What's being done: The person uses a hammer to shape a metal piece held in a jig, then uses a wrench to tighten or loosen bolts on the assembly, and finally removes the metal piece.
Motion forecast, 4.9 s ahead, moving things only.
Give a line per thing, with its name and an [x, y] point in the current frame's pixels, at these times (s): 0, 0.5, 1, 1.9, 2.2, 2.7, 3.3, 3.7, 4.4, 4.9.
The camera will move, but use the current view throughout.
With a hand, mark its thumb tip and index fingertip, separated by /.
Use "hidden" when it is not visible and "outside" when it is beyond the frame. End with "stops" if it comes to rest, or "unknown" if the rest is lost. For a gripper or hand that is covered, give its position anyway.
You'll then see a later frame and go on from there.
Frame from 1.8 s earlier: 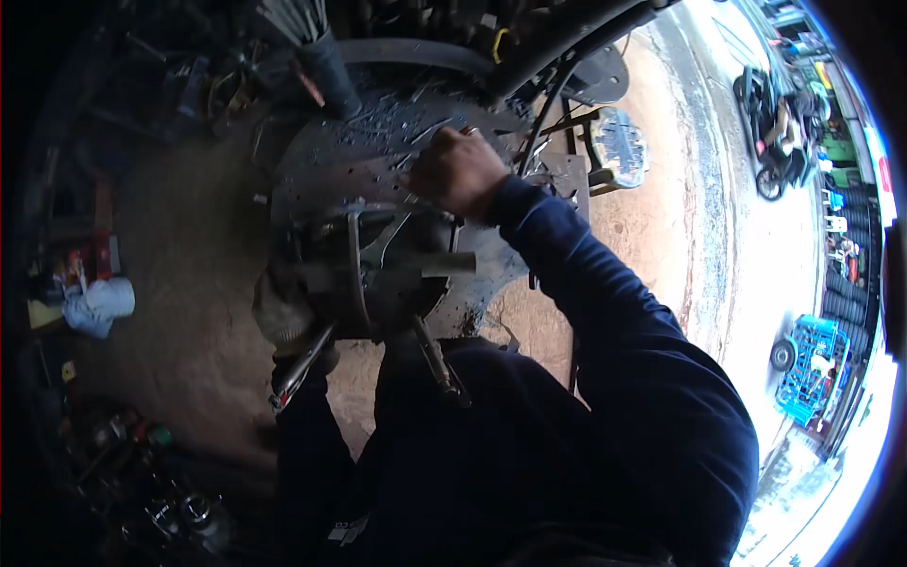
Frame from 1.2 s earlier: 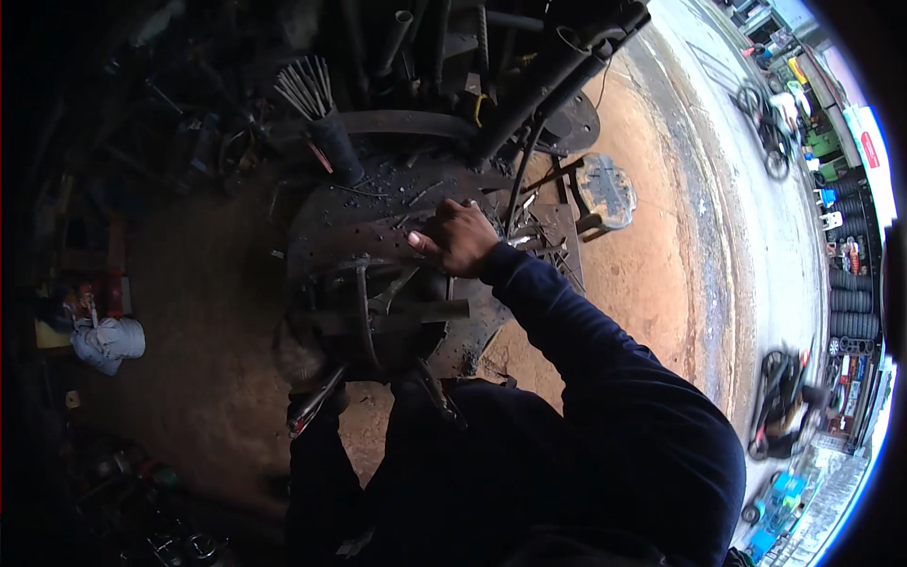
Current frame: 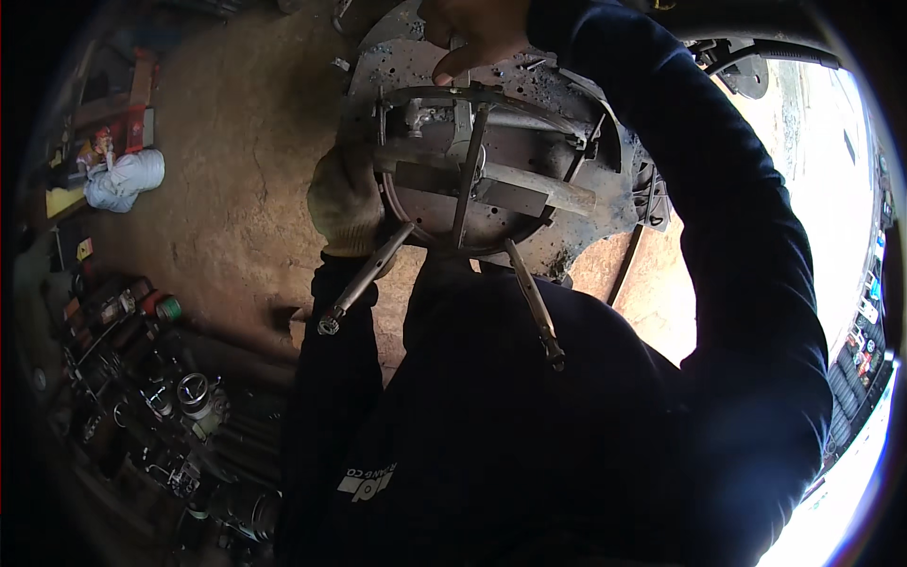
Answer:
steel open-end wrench: [462, 96] [467, 103] [497, 113] [558, 136] [549, 115] [503, 99] [463, 108] [462, 100] [470, 70] [474, 55]
right hand: [441, 70]/[456, 43] [440, 79]/[461, 57] [486, 66]/[481, 56] [545, 88]/[560, 108] [551, 70]/[562, 80] [484, 73]/[509, 52] [447, 75]/[457, 64] [445, 68]/[449, 63] [443, 33]/[478, 25] [520, 61]/[519, 47]

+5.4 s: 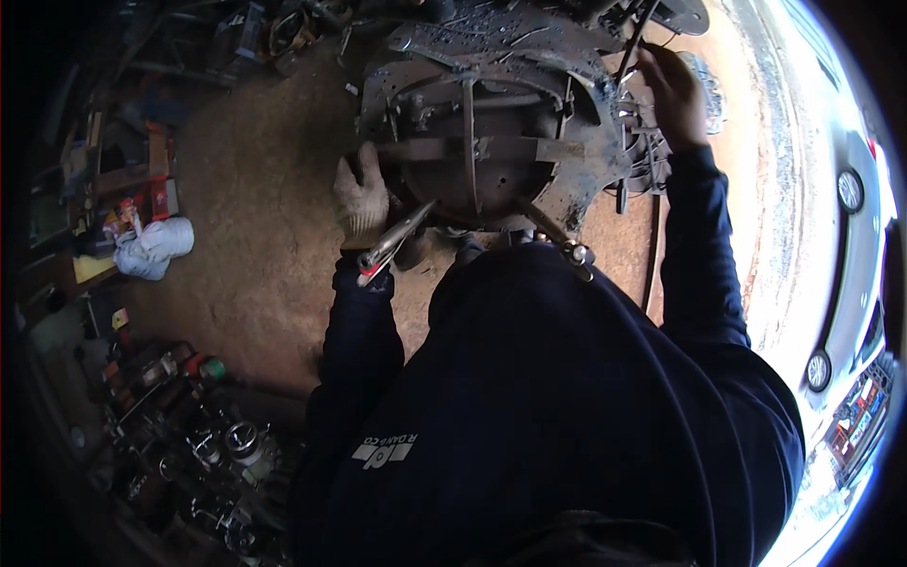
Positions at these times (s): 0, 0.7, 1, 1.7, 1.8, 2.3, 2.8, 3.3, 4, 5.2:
dotted knit work glove with yellow cuff: hidden [381, 264] [342, 216] [365, 201] [370, 198] [307, 179] [253, 166] [282, 263] [370, 444] [494, 362]
left hand: [365, 149]/[363, 150] [348, 220]/[339, 209] [359, 140]/[349, 143] [408, 131]/[386, 137] [410, 130]/[389, 134] [266, 108]/[299, 105] [141, 101]/[156, 54] [269, 298]/[229, 256] [342, 451]/[348, 428] [494, 405]/[486, 404]
right hand: [637, 56]/[637, 48] [624, 160]/[623, 158] [635, 187]/[634, 186] [611, 274]/[613, 265] [610, 278]/[613, 275] [683, 286]/[683, 277] [385, 234]/[359, 124] [323, 276]/[249, 212] [370, 430]/[353, 440] [472, 360]/[457, 350]

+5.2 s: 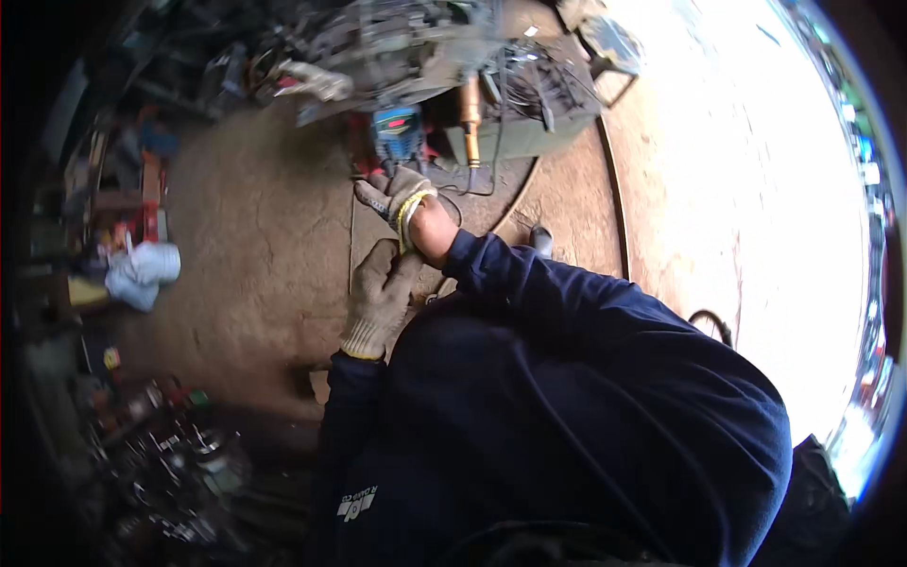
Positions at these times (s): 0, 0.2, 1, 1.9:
dotted knit work glove with yellow cuff: [400, 197] [508, 168] [614, 110] [560, 107]
left hand: [412, 260]/[405, 266] [538, 206]/[526, 206] [653, 133]/[645, 129] [616, 148]/[609, 146]
right hand: [380, 202]/[359, 178] [481, 161]/[478, 138] [607, 100]/[578, 107] [545, 94]/[542, 104]

